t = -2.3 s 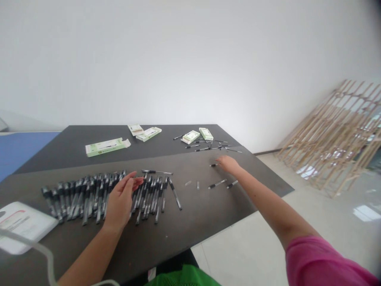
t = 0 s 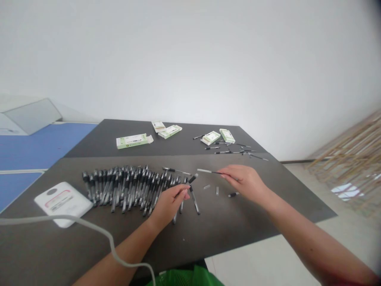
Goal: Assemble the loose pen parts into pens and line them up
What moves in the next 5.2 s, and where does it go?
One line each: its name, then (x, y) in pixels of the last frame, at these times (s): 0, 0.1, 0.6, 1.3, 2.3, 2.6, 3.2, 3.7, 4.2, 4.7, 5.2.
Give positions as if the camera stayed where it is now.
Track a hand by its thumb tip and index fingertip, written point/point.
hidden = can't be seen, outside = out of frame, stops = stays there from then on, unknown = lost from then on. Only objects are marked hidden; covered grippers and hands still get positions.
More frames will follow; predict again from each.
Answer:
clear pen barrel with black grip: (187, 184) (188, 186) (192, 189) (191, 191) (285, 210) (288, 210) (264, 207) (226, 215) (225, 220) (228, 228) (225, 231)
thin black ink refill: (213, 172) (213, 177) (218, 179) (196, 185) hidden hidden hidden hidden hidden hidden hidden
small silver pen tip: hidden hidden hidden (244, 164) (244, 164) (247, 166) (247, 168) (223, 190) (221, 199) (221, 198) (217, 200)
left hand: (186, 191)/(190, 188) (187, 192)/(192, 189) (188, 195)/(194, 191) (193, 199)/(197, 200) (239, 158)/(237, 157) (250, 165)/(246, 163) (249, 165)/(247, 167) (226, 191)/(226, 193) (226, 201)/(225, 205) (226, 204)/(226, 204) (221, 203)/(223, 207)
right hand: (223, 175)/(217, 174) (226, 179)/(219, 178) (236, 179)/(226, 176) (199, 198)/(197, 187) (282, 205)/(273, 210) (284, 205)/(276, 211) (260, 202)/(252, 210) (221, 216)/(219, 230) (224, 216)/(213, 222) (229, 219)/(220, 214) (223, 219)/(211, 221)

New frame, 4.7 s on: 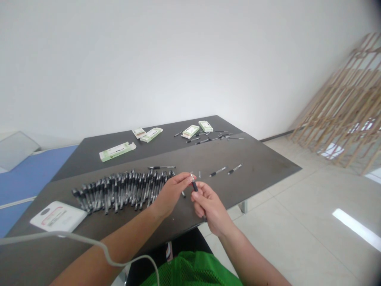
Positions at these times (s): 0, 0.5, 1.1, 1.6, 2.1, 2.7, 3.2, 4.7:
clear pen barrel with black grip: (198, 197) (198, 201) (192, 195) (197, 185) (228, 181) (248, 173) (249, 174) (208, 193)
small silver pen tip: (192, 177) (191, 180) (185, 180) (192, 176) (225, 170) (246, 163) (247, 166) hidden
clear pen cap with black clip: hidden hidden hidden hidden hidden hidden (222, 137) (195, 191)
left hand: (194, 180)/(197, 181) (192, 181)/(196, 184) (187, 180)/(190, 183) (168, 173)/(172, 173) (172, 171)/(173, 170) (210, 137)/(210, 135) (224, 138)/(222, 139) (197, 191)/(201, 190)
right hand: (197, 190)/(193, 190) (195, 192)/(187, 197) (188, 192)/(186, 196) (198, 190)/(193, 187) (226, 184)/(223, 179) (246, 174)/(244, 171) (246, 176)/(246, 173) (211, 197)/(204, 193)

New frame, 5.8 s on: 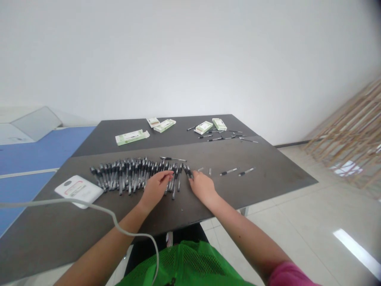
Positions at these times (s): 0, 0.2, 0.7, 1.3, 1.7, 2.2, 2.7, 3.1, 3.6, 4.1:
clear pen barrel with black grip: (190, 176) (189, 177) (181, 179) stops
clear pen barrel with black grip: (229, 172) (229, 172) (229, 172) (231, 153) (239, 144) (243, 148) (242, 149) (241, 149) (233, 149) (217, 172)
capped black gel pen: (186, 172) (186, 174) (178, 178) stops
thin black ink refill: hidden hidden hidden hidden hidden hidden hidden (212, 132) (211, 149) (201, 157)
left hand: (169, 176)/(173, 173) (169, 178)/(173, 176) (169, 178)/(171, 176) (173, 169)/(175, 167) (194, 139)/(195, 136) (209, 132)/(210, 132) (209, 127)/(207, 125) (210, 129)/(209, 126) (205, 146)/(204, 147) (199, 164)/(200, 163)
right hand: (192, 179)/(192, 176) (190, 181)/(190, 180) (213, 176)/(210, 176) (231, 157)/(229, 155) (242, 142)/(239, 140) (245, 145)/(243, 145) (242, 146)/(240, 146) (242, 146)/(240, 147) (230, 147)/(229, 147) (207, 166)/(203, 170)

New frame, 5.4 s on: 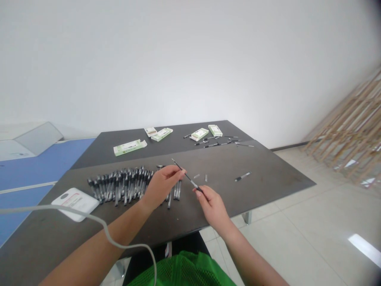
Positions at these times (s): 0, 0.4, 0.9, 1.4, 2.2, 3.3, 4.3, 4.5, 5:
clear pen barrel with black grip: (204, 195) (221, 180) (236, 150) (233, 156) (217, 175) (212, 191) (217, 179) (223, 180) (250, 137)
small silver pen tip: hidden hidden hidden hidden (208, 164) (207, 172) (212, 168) (219, 165) hidden
left hand: (186, 174)/(188, 178) (196, 167)/(198, 165) (199, 141)/(200, 141) unknown
right hand: (197, 193)/(192, 194) (218, 178)/(211, 179) (235, 150)/(229, 151) (231, 153)/(226, 154) (211, 173)/(206, 174) (210, 181)/(204, 184) (216, 177)/(213, 179) (223, 174)/(216, 176) (245, 138)/(245, 139)

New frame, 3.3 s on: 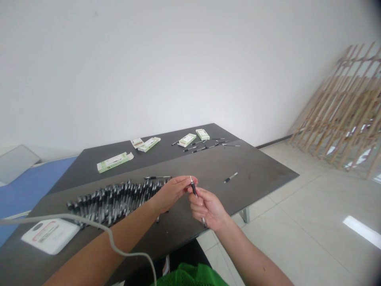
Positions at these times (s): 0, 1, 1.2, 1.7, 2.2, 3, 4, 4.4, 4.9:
clear pen barrel with black grip: (197, 199) (200, 186) (206, 189) (236, 139) (228, 144) (199, 171) (184, 191) (182, 195) (182, 198)
small silver pen tip: (191, 179) (197, 174) (204, 170) hidden hidden (198, 156) (165, 194) hidden hidden
clear pen cap with black clip: hidden hidden hidden hidden (227, 147) (197, 164) (172, 193) (176, 196) (177, 195)
left hand: (193, 180)/(197, 182) (199, 174)/(202, 176) (206, 169)/(209, 173) (158, 171)/(159, 170) (143, 178)/(141, 177) (176, 173)/(178, 167) (157, 197)/(160, 193) (161, 200)/(165, 196) (164, 200)/(167, 191)
right hand: (194, 189)/(189, 192) (201, 183)/(199, 185) (208, 179)/(202, 182) (231, 139)/(230, 140) (224, 143)/(224, 143) (193, 168)/(190, 169) (174, 193)/(169, 194) (174, 199)/(166, 196) (176, 200)/(169, 201)

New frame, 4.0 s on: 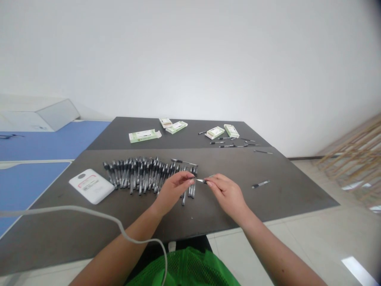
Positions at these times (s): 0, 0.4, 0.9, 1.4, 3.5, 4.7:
clear pen barrel with black grip: (207, 182) (204, 185) (203, 187) (197, 184) (197, 204) (197, 204)
clear pen barrel with black grip: (260, 184) (260, 184) (260, 184) (260, 184) hidden (197, 190)
thin black ink refill: hidden hidden hidden hidden (235, 146) (230, 162)
left hand: (193, 181)/(193, 177) (195, 185)/(198, 182) (196, 186)/(198, 178) (186, 178)/(188, 173) unknown
right hand: (210, 183)/(202, 182) (207, 188)/(198, 183) (206, 190)/(198, 188) (196, 189)/(195, 179) (236, 147)/(236, 144) (222, 167)/(222, 168)

